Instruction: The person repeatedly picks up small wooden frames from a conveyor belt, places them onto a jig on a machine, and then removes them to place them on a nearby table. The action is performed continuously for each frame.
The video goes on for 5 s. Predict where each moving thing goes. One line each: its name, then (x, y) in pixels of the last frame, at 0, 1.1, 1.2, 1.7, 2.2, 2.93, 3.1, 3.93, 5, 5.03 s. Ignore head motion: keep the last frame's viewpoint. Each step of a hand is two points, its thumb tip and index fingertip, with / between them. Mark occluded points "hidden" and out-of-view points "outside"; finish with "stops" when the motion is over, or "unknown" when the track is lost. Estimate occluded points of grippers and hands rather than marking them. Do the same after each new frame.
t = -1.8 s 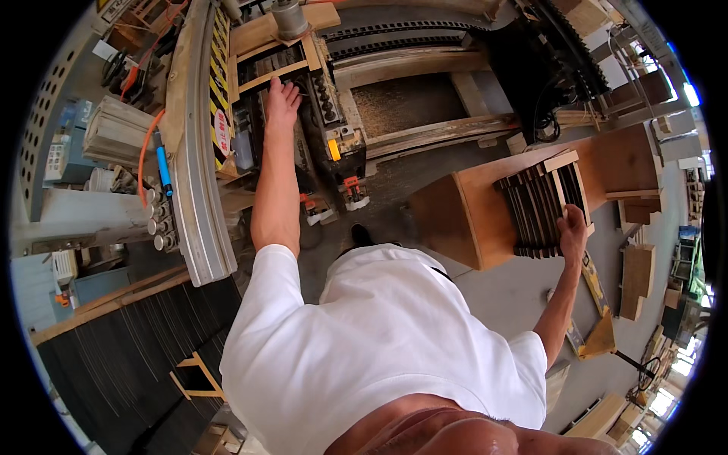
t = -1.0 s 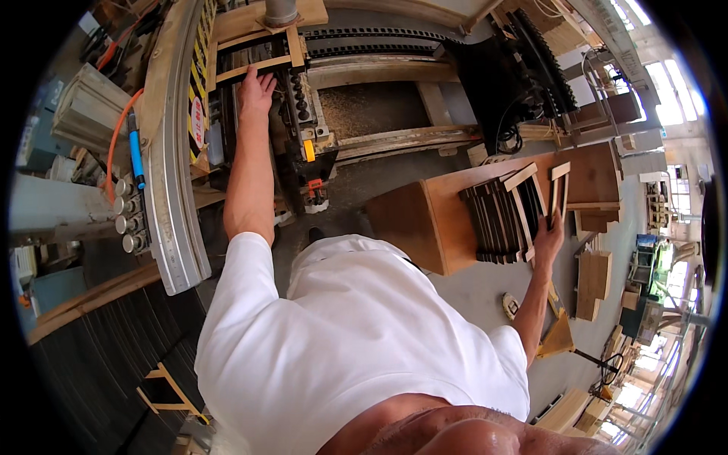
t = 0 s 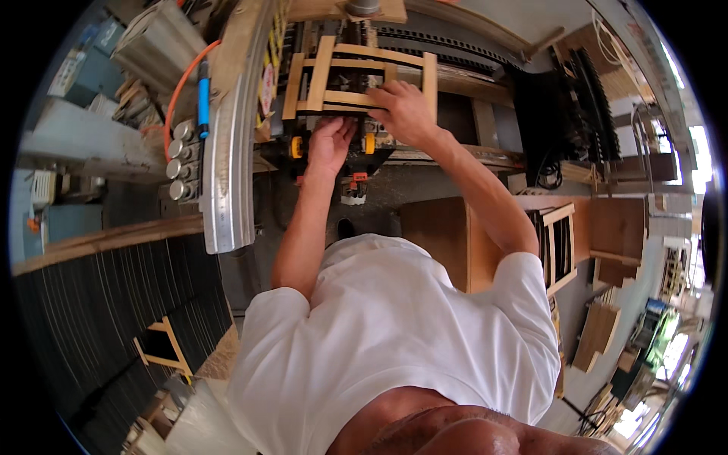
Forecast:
small wooden frame: (339, 86) (342, 198) (339, 201) (307, 223) (306, 221) (304, 232) (296, 239) (166, 359) (159, 351) (159, 351)
small wooden frame: (373, 80) (319, 46) (320, 42) (329, 36) (322, 38) (319, 39) (319, 35) (328, 45) (331, 39) (331, 39)
left hand: (339, 119)/(337, 110) (334, 233)/(326, 218) (331, 236)/(323, 221) (300, 245)/(296, 234) (301, 241)/(296, 232) (304, 249)/(297, 241) (297, 260)/(288, 250) (170, 380)/(168, 373) (332, 276)/(328, 266) (335, 273)/(331, 263)
right hand: (376, 111)/(372, 93) (334, 66)/(321, 54) (335, 60)/(321, 49) (332, 55)/(323, 40) (327, 59)/(318, 44) (326, 58)/(316, 44) (328, 57)/(318, 42) (309, 93)/(310, 74) (513, 243)/(523, 231) (521, 248)/(533, 236)

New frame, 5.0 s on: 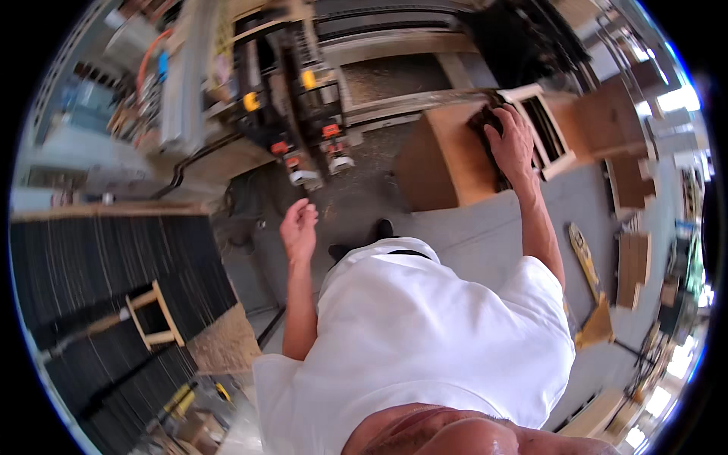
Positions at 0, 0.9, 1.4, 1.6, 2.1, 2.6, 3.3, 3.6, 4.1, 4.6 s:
small wooden frame: (268, 20) (268, 20) (268, 20) (265, 27) (272, 41) (277, 64) (285, 142) (273, 166) (277, 172) (291, 163)
small wooden frame: (540, 130) (550, 107) (446, 52) (390, 30) (279, 42) (273, 32) (264, 26) stops
left hand: (309, 208)/(305, 201) (280, 86)/(283, 87) (263, 31)/(268, 42) (266, 42)/(272, 50) (283, 73)/(283, 68) (285, 95)/(281, 89) (290, 173)/(288, 166) (280, 192)/(280, 185) (282, 193)/(283, 190) (295, 183)/(297, 181)
right hand: (488, 128)/(495, 112) (546, 131)/(551, 128) (455, 85)/(461, 76) (405, 61)/(407, 50) (293, 62)/(288, 51) (284, 48)/(280, 41) (276, 36)/(271, 30) (274, 35)/(271, 29) (274, 37)/(269, 30) (272, 35)/(265, 32)

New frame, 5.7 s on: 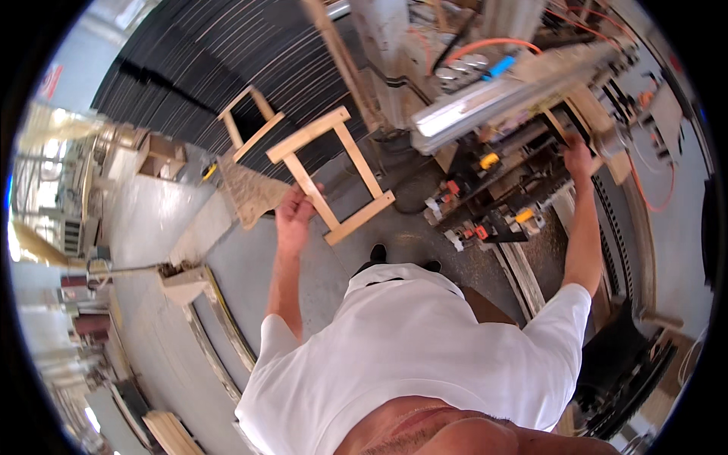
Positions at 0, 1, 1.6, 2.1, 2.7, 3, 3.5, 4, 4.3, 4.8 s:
small wooden frame: (331, 174) (244, 119) stops
small wooden frame: (571, 129) (572, 137) (572, 137) (572, 137) (572, 137) (566, 142) (557, 158) (522, 188) (500, 204) (463, 198)
small wooden frame: (520, 427) (520, 427) (520, 427) (516, 421) (560, 388) (588, 286) (558, 167) (567, 140) (568, 133) (568, 130)
left hand: (308, 197)/(311, 185) (269, 133)/(258, 119) (294, 137)/(284, 126) (481, 188)/(481, 180) (558, 130)/(550, 138) (548, 143)/(544, 149) (529, 173)/(535, 171) (487, 197)/(494, 189) (459, 215)/(464, 205) (426, 210)/(433, 202)
right hand: (562, 146)/(568, 136) (482, 211)/(485, 207) (530, 320)/(539, 316) (499, 418)/(507, 421) (528, 398)/(537, 400) (557, 312)/(566, 308) (541, 189)/(550, 182) (559, 162)/(563, 154) (557, 152)/(560, 143) (556, 149)/(562, 139)

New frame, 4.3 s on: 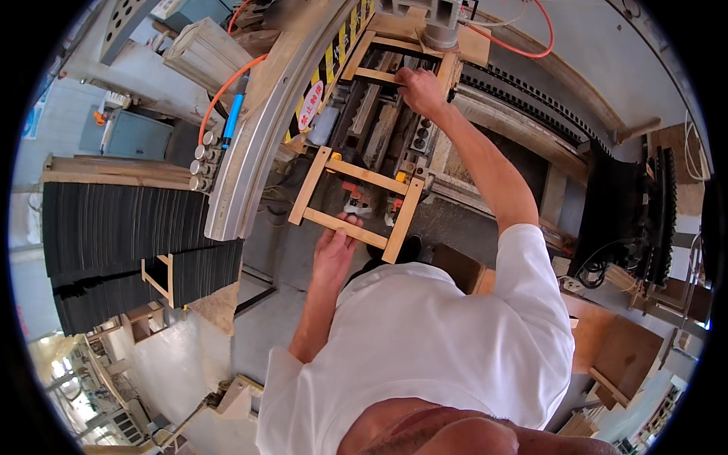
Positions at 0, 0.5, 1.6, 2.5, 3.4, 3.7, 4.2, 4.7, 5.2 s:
small wooden frame: (357, 202) (329, 218) (323, 243) (183, 302) (151, 274) (155, 269) (158, 277) stops
small wooden frame: (540, 355) (540, 355) (540, 355) (540, 355) (540, 355) (540, 355) (540, 355) (542, 349) (549, 322)
left hand: (343, 230)/(345, 215) (317, 243)/(321, 229) (324, 248)/(326, 243) (183, 324)/(182, 313) (174, 276)/(162, 271) (177, 266)/(167, 260) (212, 257)/(205, 248) (357, 180)/(356, 169) (388, 70)/(392, 78)
right hand: (404, 89)/(400, 79) (402, 86)/(401, 74) (406, 82)/(405, 70) (401, 72)/(404, 63) (372, 221)/(375, 217) (401, 246)/(405, 241) (516, 315)/(527, 309) (521, 360)/(529, 356) (521, 347)/(530, 344)

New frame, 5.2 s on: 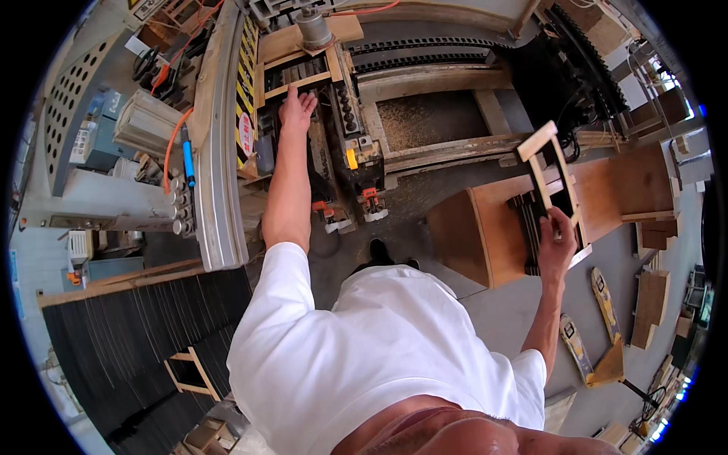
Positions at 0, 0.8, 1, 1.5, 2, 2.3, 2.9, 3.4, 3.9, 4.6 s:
small wooden frame: (297, 72) (306, 112) (304, 114) (324, 176) (327, 207) (319, 223) (311, 252) (321, 258) (322, 256) (231, 378)
small wooden frame: (551, 182) (313, 104) (311, 107) (301, 78) (291, 76) (291, 77) (291, 78) (293, 75) stops
left hand: (292, 86)/(298, 92) (314, 140)/(316, 134) (308, 140)/(310, 132) (318, 214)/(314, 201) (317, 245)/(313, 233) (307, 254)/(306, 245) (302, 271)/(303, 265) (317, 272)/(317, 268) (320, 265)/(319, 262) (239, 405)/(235, 394)
right hand: (546, 220)/(551, 211) (334, 124)/(329, 117) (328, 130)/(323, 119) (313, 96)/(306, 88) (304, 93)/(296, 87) (310, 92)/(302, 84) (310, 89)/(308, 83) (308, 87)/(302, 83) (310, 85)/(305, 78) (310, 78)/(308, 72)

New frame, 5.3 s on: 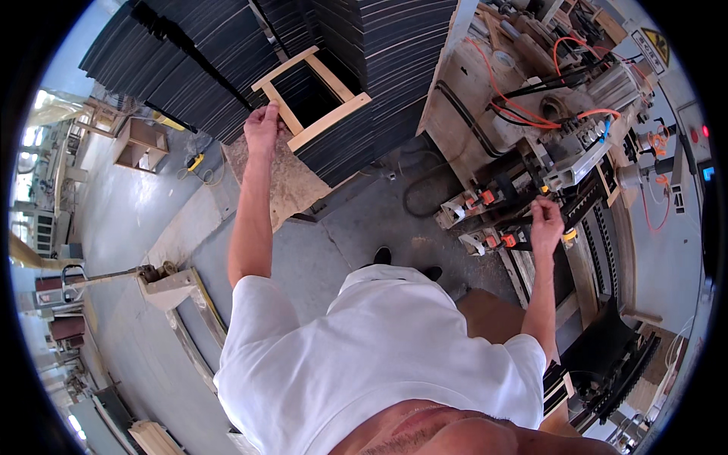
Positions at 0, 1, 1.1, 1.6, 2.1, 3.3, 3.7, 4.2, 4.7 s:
small wooden frame: (606, 177) (606, 177) (606, 177) (606, 177) (606, 177) (587, 211) (575, 227) (537, 215) (502, 208)
small wooden frame: hidden (556, 404) (556, 401) (586, 388) (611, 328) (605, 177) (601, 167) stops
left hand: (275, 103)/(279, 108) (485, 240)/(485, 236) (499, 250)/(498, 246) (552, 206)/(550, 205) (586, 158)/(577, 164) (551, 210)/(553, 205) (521, 228)/(523, 219) (485, 217)/(487, 210) (460, 215)/(461, 210)
right hand: (534, 204)/(537, 201) (539, 395)/(543, 398) (533, 398)/(535, 402) (557, 393)/(562, 393) (572, 346)/(580, 346) (590, 189)/(594, 184) (589, 180)/(591, 173) stops

